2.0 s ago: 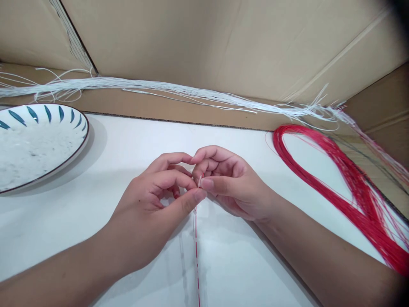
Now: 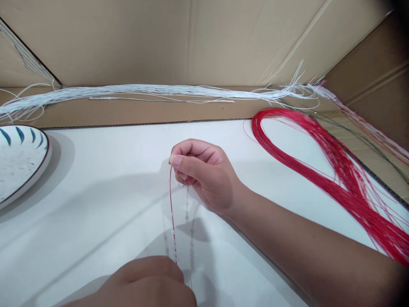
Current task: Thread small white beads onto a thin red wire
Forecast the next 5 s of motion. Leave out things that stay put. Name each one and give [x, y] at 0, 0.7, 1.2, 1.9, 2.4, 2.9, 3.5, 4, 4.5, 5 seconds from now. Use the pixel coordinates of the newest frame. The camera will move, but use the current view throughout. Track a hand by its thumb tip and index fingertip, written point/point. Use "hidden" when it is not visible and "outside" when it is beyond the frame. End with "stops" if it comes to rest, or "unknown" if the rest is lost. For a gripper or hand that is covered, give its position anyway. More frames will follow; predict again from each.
thin red wire: [173, 223] [174, 225] [171, 248] [155, 260] [151, 257] [139, 263] [136, 268] stops
small white bead: hidden hidden hidden hidden hidden [154, 177] [147, 185] stops
right hand: [168, 156]/[176, 165] [168, 157]/[176, 166] [158, 172]/[170, 174] [157, 168]/[163, 167] [171, 181]/[167, 183] [152, 175]/[156, 171] [147, 184]/[150, 180] [148, 189]/[149, 184] [149, 191]/[150, 186] [147, 186]/[152, 184]

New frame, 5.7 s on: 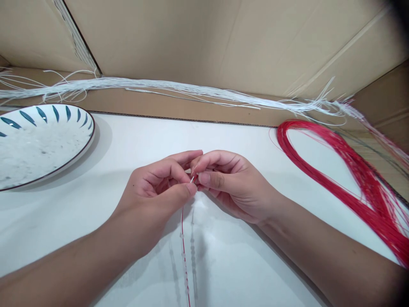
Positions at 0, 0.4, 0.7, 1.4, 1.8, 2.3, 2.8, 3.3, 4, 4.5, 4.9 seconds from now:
thin red wire: [183, 241] [183, 241] [187, 241] [188, 240] [187, 241] [187, 242] [188, 242] [195, 241] [200, 248] [202, 262] [202, 263]
left hand: [199, 180]/[193, 195] [199, 180]/[193, 195] [199, 181]/[195, 197] [198, 179]/[196, 193] [199, 180]/[197, 196] [200, 180]/[198, 196] [202, 180]/[198, 196] [206, 178]/[205, 193] [208, 178]/[205, 194] [208, 171]/[204, 186] [208, 174]/[204, 185]
right hand: [197, 177]/[201, 171] [195, 179]/[200, 172] [195, 178]/[198, 170] [195, 178]/[198, 172] [197, 176]/[199, 170] [198, 176]/[203, 171] [196, 173]/[199, 160] [201, 170]/[197, 147] [202, 166]/[198, 155] [194, 168]/[195, 165] [194, 168]/[202, 172]

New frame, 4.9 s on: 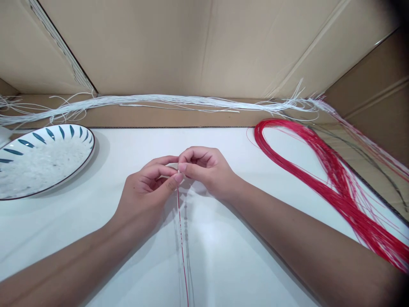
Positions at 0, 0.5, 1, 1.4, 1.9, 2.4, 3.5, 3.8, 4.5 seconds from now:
left hand: [186, 172]/[185, 181] [186, 175]/[187, 173] [183, 171]/[183, 181] [184, 176]/[183, 185] [187, 177]/[184, 187] [185, 177]/[181, 188] [185, 180]/[180, 192] stops
right hand: [175, 168]/[182, 170] [177, 161]/[184, 169] [186, 156]/[188, 158] [200, 177]/[198, 172] [189, 170]/[193, 166] [184, 165]/[183, 161] [180, 171]/[182, 168] [180, 174]/[182, 168] [178, 175]/[182, 169]

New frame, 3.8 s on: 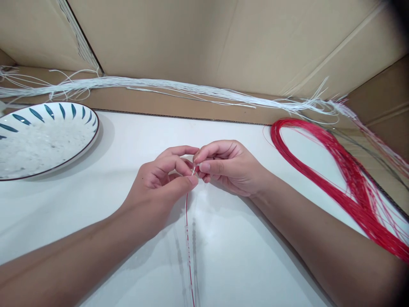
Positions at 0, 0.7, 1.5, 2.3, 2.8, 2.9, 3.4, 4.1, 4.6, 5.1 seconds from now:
thin red wire: [188, 236] [189, 238] [190, 238] [190, 238] [190, 239] [190, 239] [194, 239] [202, 236] [194, 233] [193, 233]
left hand: [198, 175]/[196, 189] [201, 174]/[197, 189] [202, 174]/[199, 187] [202, 175]/[200, 189] [203, 175]/[199, 188] [204, 175]/[200, 188] [205, 175]/[202, 186] [205, 176]/[203, 175] [195, 170]/[194, 182] [196, 173]/[194, 185]
right hand: [197, 168]/[199, 162] [195, 169]/[200, 163] [197, 167]/[197, 150] [196, 163]/[198, 152] [197, 164]/[197, 152] [196, 163]/[196, 152] [199, 167]/[192, 146] [203, 163]/[203, 144] [207, 160]/[203, 154] [207, 167]/[204, 169]

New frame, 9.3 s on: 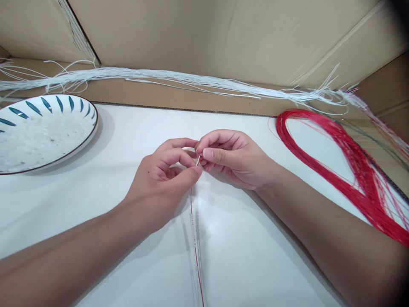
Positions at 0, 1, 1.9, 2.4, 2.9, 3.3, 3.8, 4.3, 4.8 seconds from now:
thin red wire: [194, 232] [193, 233] [198, 230] [203, 226] [203, 225] [201, 226] stops
left hand: [201, 167]/[201, 180] [205, 167]/[203, 180] [211, 158]/[201, 172] [207, 159]/[203, 169] [203, 159]/[200, 173] [200, 161]/[196, 173] [201, 161]/[197, 173] [203, 161]/[197, 173] [204, 166]/[198, 177]
right hand: [200, 153]/[201, 154] [201, 154]/[201, 150] [200, 153]/[204, 160] [199, 147]/[201, 156] [200, 147]/[199, 153] [214, 159]/[204, 157] [209, 161]/[205, 163] [204, 145]/[203, 142] [204, 152]/[207, 148]

